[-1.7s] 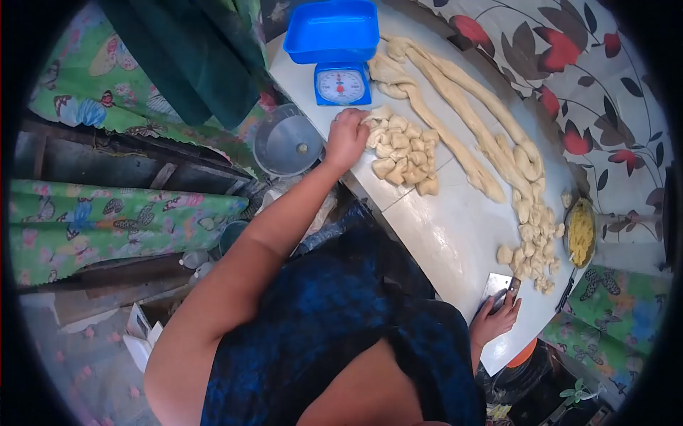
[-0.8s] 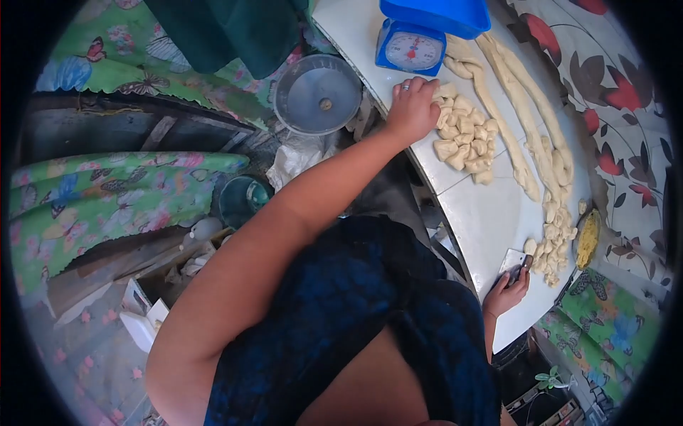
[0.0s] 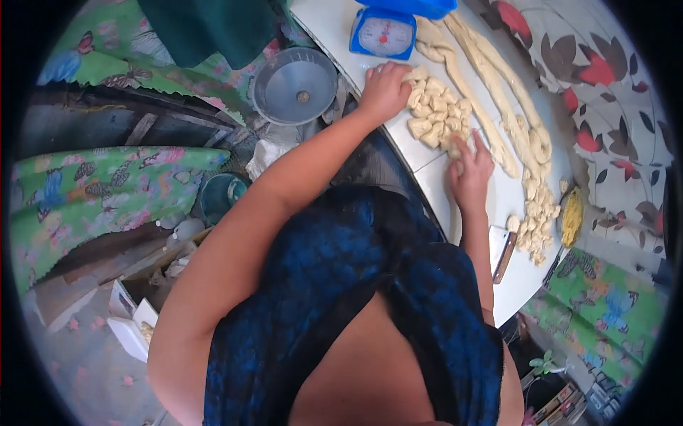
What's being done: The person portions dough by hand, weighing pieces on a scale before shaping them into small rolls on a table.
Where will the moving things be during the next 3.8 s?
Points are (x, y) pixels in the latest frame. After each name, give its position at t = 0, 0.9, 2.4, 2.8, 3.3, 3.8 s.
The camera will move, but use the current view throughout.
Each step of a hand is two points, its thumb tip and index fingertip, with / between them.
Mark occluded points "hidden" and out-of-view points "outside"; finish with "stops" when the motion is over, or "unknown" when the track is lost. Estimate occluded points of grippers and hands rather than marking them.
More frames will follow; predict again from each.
small dough piece: (456, 150) outside (486, 164) stops
right hand: (462, 161)/(464, 138) outside outside outside (518, 107)/(518, 81) (442, 97)/(438, 92)

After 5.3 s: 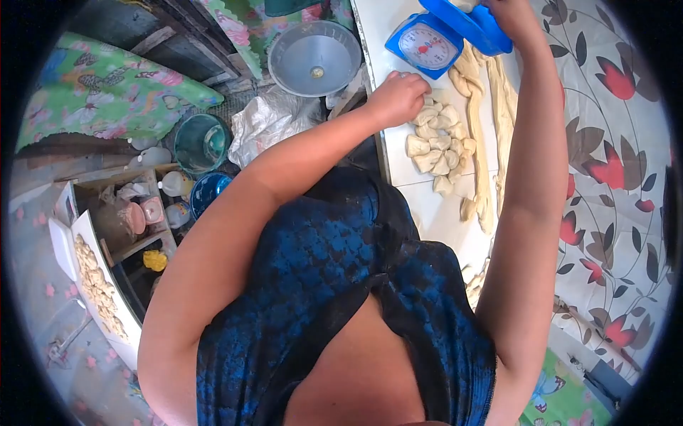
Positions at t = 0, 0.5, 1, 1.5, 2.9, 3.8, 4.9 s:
elongated dough lump: (438, 96) (438, 96) (434, 97) (442, 128) (361, 159) (360, 169) (358, 171)
left hand: (421, 97)/(426, 94) (420, 97)/(428, 91) (415, 78)/(422, 70) (449, 134)/(453, 122) (365, 146)/(370, 145) (367, 150)/(370, 153) (370, 159)/(383, 152)
right hand: (487, 0)/outside (509, 5)/outside (446, 106)/(453, 89) (449, 131)/(447, 111) (553, 44)/(558, 38) (495, 72)/(495, 49) (474, 23)/outside

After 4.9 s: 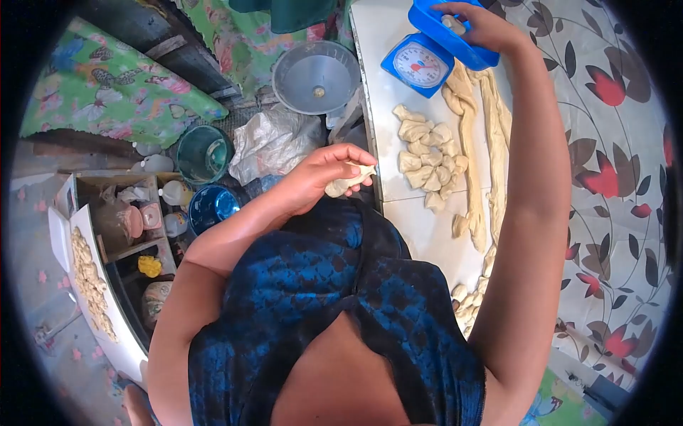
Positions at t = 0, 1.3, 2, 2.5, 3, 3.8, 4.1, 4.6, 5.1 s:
elongated dough lump: (348, 180) (363, 179) (348, 181) (347, 181) (351, 182) (339, 165) (342, 169) (342, 168) (348, 171)
small dough piece: hidden hidden (516, 49) (461, 28) stops
left hand: (359, 169)/(373, 164) (375, 166)/(387, 168) (360, 166)/(372, 166) (358, 166)/(370, 166) (365, 169)/(372, 168) (347, 146)/(347, 146) (346, 141)/(354, 151) (344, 150)/(359, 143) (354, 155)/(361, 149)
right hand: (464, 41)/(440, 11) (470, 213)/(478, 194) (525, 42)/(523, 42) (470, 18)/(467, 11) (414, 119)/(412, 89) (516, 64)/(516, 58) (486, 23)/(481, 14) (500, 26)/(497, 13) (369, 171)/(361, 151)

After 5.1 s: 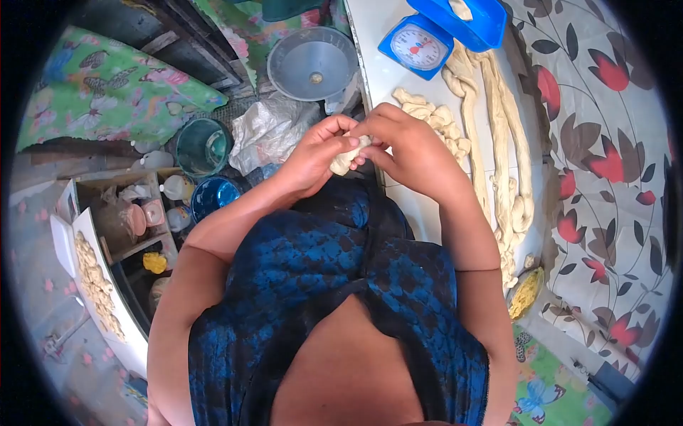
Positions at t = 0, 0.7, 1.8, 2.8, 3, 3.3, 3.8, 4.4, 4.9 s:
elongated dough lump: (348, 155) (343, 151) (335, 140) (338, 142) (341, 143) (340, 143) (344, 148) (327, 164) (324, 156)
small dough piece: (460, 9) (460, 9) (460, 8) (537, 34) (530, 82) (547, 174) hidden hidden hidden
small dough piece: (438, 186) (438, 186) (438, 186) (438, 186) (438, 186) (438, 186) (440, 188) (490, 15) (454, 6)
left hand: (354, 139)/(361, 133) (345, 141)/(342, 139) (341, 127)/(340, 125) (344, 128)/(343, 125) (346, 129)/(346, 126) (345, 129)/(345, 126) (349, 134)/(352, 130) (332, 144)/(339, 143) (322, 161)/(336, 133)
right hand: (369, 155)/(361, 135) (498, 38)/(502, 25) (477, 16)/outside (543, 42)/(548, 27) (536, 92)/(537, 73) (558, 180)/(558, 167) (445, 207)/(449, 193) (491, 10)/(495, 12) outside

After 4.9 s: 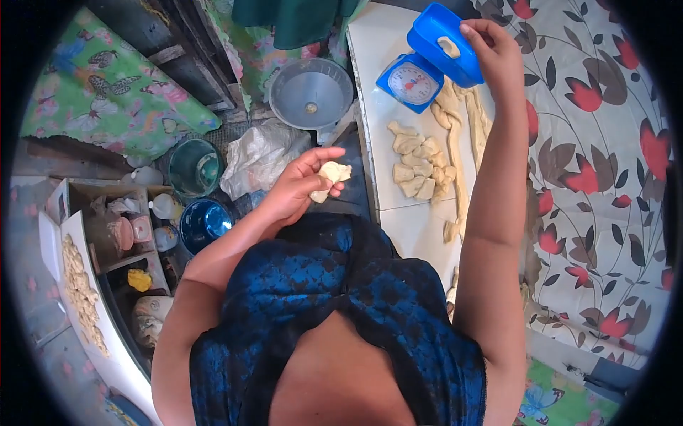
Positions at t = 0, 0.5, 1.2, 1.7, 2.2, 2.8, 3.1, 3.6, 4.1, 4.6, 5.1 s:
elongated dough lump: (331, 178) (347, 188) (339, 166) (328, 180) (350, 171) (368, 153) (348, 170) (344, 166) (344, 163) (341, 162) (352, 167)
small dough piece: (449, 47) (449, 47) (449, 47) (449, 47) (449, 47) (449, 47) (449, 47) (449, 47) (450, 46) (503, 104) (480, 226)
left hand: (329, 183)/(342, 158) (353, 183)/(359, 175) (339, 156)/(343, 151) (326, 163)/(335, 165) (357, 164)/(359, 149) (371, 148)/(369, 142) (350, 159)/(351, 156) (348, 155)/(348, 153) (350, 153)/(350, 150) (346, 150)/(344, 150) (357, 154)/(355, 154)
right hand: (462, 29)/(463, 25) (360, 194)/(355, 178) (460, 82)/(462, 74) (472, 43)/(465, 31) (442, 74)/(444, 51) (427, 114)/(427, 104) (484, 53)/(484, 40) (458, 58)/(443, 31) (445, 48)/(440, 41) (513, 120)/(512, 98) (479, 222)/(486, 217)

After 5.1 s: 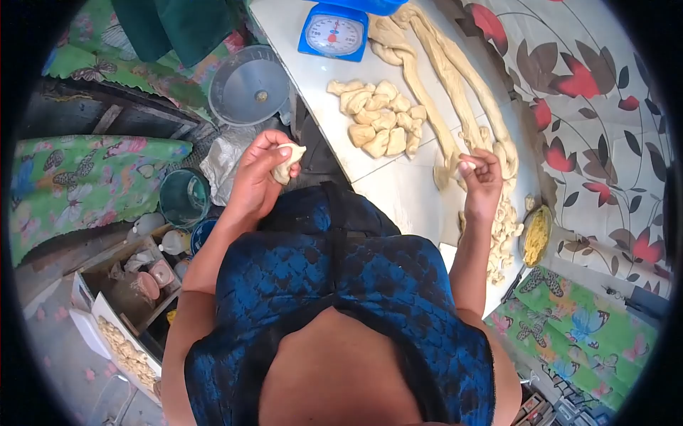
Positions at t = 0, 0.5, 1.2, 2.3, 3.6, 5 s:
elongated dough lump: (287, 161) (304, 175) (281, 189) (306, 184) (276, 187) (272, 176)
small dough piece: (412, 144) (413, 146) outside outside outside outside
left hand: (286, 146)/(286, 146) (299, 155)/(306, 154) (277, 169)/(286, 168) (308, 180)/(306, 153) (271, 169)/(280, 167) (270, 158)/(276, 159)
right hand: (466, 161)/(473, 153) (419, 166)/(422, 153) outside (322, 188)/(309, 173) outside outside

